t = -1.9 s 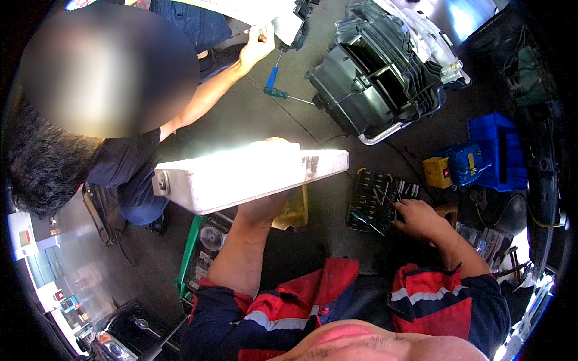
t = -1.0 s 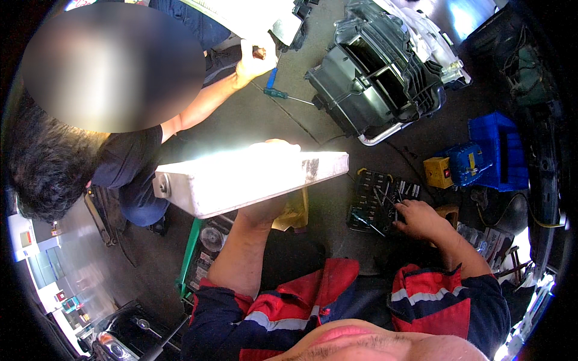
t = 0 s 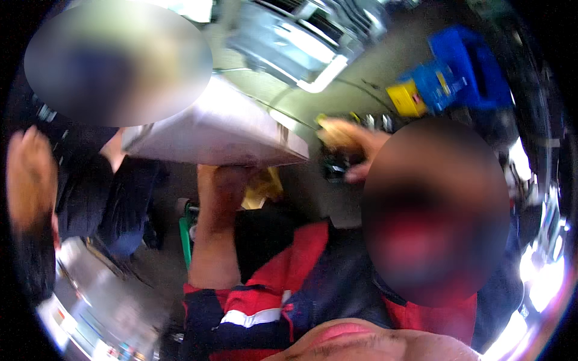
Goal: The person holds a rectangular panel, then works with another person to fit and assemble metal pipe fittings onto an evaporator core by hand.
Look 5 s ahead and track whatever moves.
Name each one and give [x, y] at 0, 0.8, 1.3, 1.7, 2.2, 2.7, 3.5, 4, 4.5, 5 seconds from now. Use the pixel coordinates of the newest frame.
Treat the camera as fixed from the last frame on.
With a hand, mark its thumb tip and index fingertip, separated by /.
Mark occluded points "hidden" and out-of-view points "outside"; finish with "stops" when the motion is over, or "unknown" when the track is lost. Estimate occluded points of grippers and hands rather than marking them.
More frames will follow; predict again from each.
white rectangular LED work light panel: [217, 131] [393, 168] [540, 191] hidden hidden hidden hidden hidden hidden hidden
left hand: [264, 152]/[260, 135] [283, 250]/[279, 225] [320, 288]/[306, 273] unknown
right hand: [351, 175]/[342, 133] [418, 169]/[412, 160] [547, 218]/[537, 201] unknown

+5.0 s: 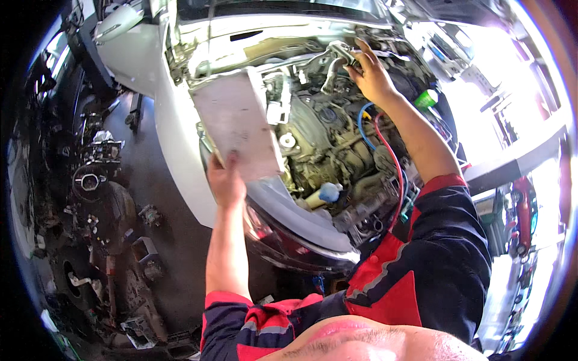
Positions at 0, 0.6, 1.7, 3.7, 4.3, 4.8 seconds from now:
white rectangular LED work light panel: [238, 126] [299, 332] outside outside outside outside
bent aluminium twin pipe fitting: [338, 61] [458, 290] hidden outside stops
left hand: [232, 153]/[228, 146] [304, 355]/[294, 334] outside outside outside outside
right hand: [348, 69]/[352, 54] [445, 270]/[455, 263] outside [298, 350]/[294, 353] [303, 346]/[304, 347] [297, 342]/[300, 341]

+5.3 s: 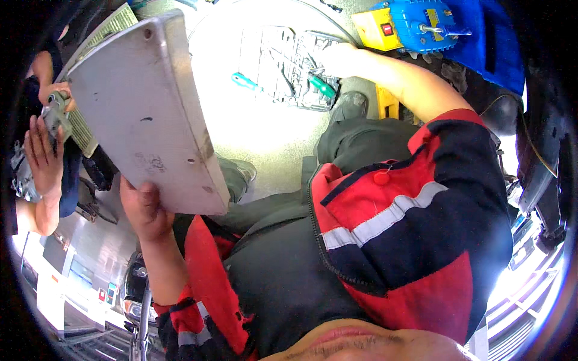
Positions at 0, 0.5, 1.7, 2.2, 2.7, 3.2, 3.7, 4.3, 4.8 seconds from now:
white rectangular LED work light panel: [149, 116] hidden [268, 62] [276, 50] [276, 45] [200, 64] [257, 74] [268, 50] [250, 52]
ratchet wrench with chrome socket: hidden hidden [258, 44] [258, 39] [262, 40] [341, 4] [301, 28] [313, 9] [263, 21]
right hand: [325, 65]/[327, 61] [326, 67]/[328, 64] [280, 66]/[275, 58] [268, 67]/[269, 60] [269, 63]/[266, 51] [326, 20]/[327, 10] [293, 54]/[294, 45] [299, 28]/[307, 30] [267, 51]/[269, 46]

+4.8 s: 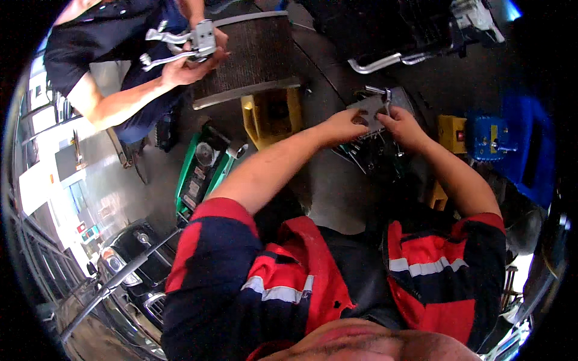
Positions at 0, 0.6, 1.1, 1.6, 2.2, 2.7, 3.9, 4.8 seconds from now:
ratchet wrench with chrome socket: [386, 96] [241, 69] [243, 67] [240, 73] [232, 73] stops
thin metal bolts: hidden [287, 54] [233, 40] hidden hidden hidden [232, 24] [228, 27]
left hand: [361, 124]/[356, 113] [256, 61]/[252, 72] [253, 63]/[257, 59] [249, 74]/[253, 62] [242, 69]/[247, 60] [246, 69]/[250, 65] [249, 73]/[248, 77] [249, 72]/[249, 76]
right hand: [381, 120]/[380, 116] [288, 40]/[285, 44] [223, 31]/[232, 23] [220, 37]/[225, 28] [227, 35]/[225, 19] [222, 35]/[237, 26] [233, 19]/[238, 8] [231, 28]/[231, 17]

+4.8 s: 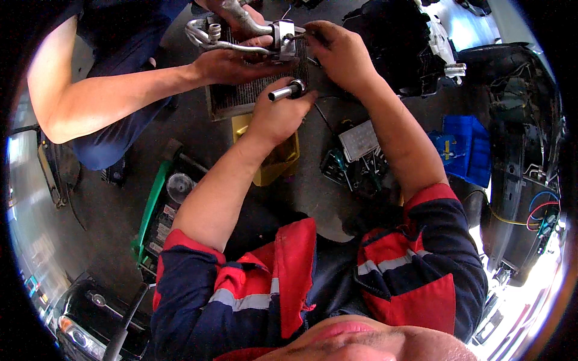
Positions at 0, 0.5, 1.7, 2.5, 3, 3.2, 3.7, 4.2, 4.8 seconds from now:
left hand: [315, 94]/[307, 97] [315, 96]/[306, 98] [314, 97]/[305, 100] [318, 98]/[309, 104] [321, 100]/[312, 96] [320, 102]/[310, 96] [321, 100]/[313, 93] [320, 103]/[311, 101] [320, 104]/[308, 110]
right hand: [307, 38]/[306, 27] [304, 45]/[305, 28] [302, 44]/[300, 31] [298, 46]/[299, 31] [297, 43]/[291, 27] [296, 40]/[290, 26] [299, 41]/[287, 25] [300, 40]/[290, 24] [297, 45]/[289, 30]

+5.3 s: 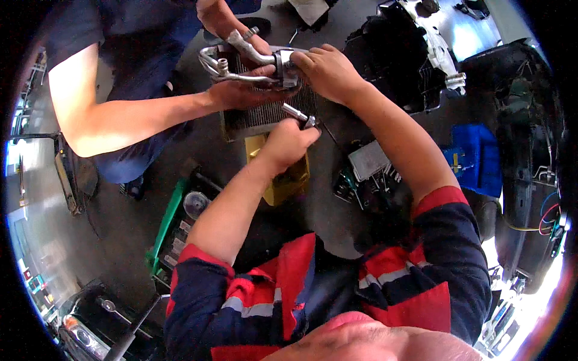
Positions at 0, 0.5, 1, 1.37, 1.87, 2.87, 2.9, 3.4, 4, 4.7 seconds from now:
ratchet wrench with chrome socket: [302, 117] [304, 119] [306, 118] [310, 116] [312, 118] [317, 122] [316, 121] [316, 123] [315, 121] [312, 119]
left hand: [317, 130]/[312, 137] [317, 135]/[313, 139] [317, 135]/[313, 136] [320, 132]/[316, 133] [323, 133]/[317, 128] [330, 134]/[323, 124] [330, 133]/[323, 124] [330, 136]/[326, 128] [328, 134]/[320, 129] [325, 134]/[319, 130]

